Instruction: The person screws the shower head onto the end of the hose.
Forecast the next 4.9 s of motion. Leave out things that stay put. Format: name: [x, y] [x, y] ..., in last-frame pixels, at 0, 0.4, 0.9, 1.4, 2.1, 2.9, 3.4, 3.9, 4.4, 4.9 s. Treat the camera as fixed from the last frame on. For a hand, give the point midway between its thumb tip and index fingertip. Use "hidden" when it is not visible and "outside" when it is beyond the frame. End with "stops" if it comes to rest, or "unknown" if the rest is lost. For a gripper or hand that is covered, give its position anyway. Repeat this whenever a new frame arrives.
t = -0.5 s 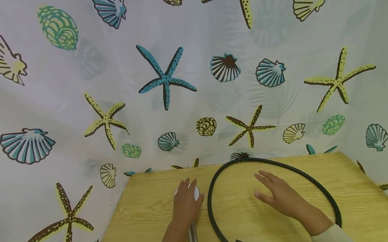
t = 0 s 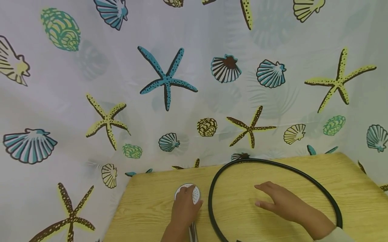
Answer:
chrome handheld shower head: [194, 198] [194, 198] [194, 198] [194, 198] [188, 202] [188, 202] [188, 203] [187, 203] [187, 200] [187, 195]
left hand: [188, 187] [186, 192] [183, 197] [183, 199] [180, 202] [182, 207] [183, 208] [182, 205] [182, 201] [182, 195]
right hand: [238, 187] [238, 196] [238, 207] [240, 216] [240, 228] [242, 237] [240, 231] [235, 217] [231, 208] [230, 202]

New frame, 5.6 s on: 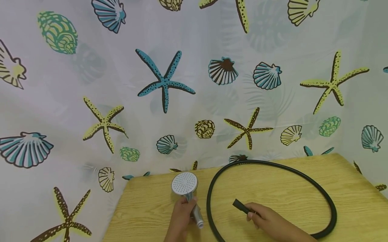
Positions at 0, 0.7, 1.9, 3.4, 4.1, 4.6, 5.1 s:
left hand: [185, 189] [185, 187] [185, 182] [189, 181] stops
right hand: [230, 202] [224, 196] [219, 196] [214, 200] stops

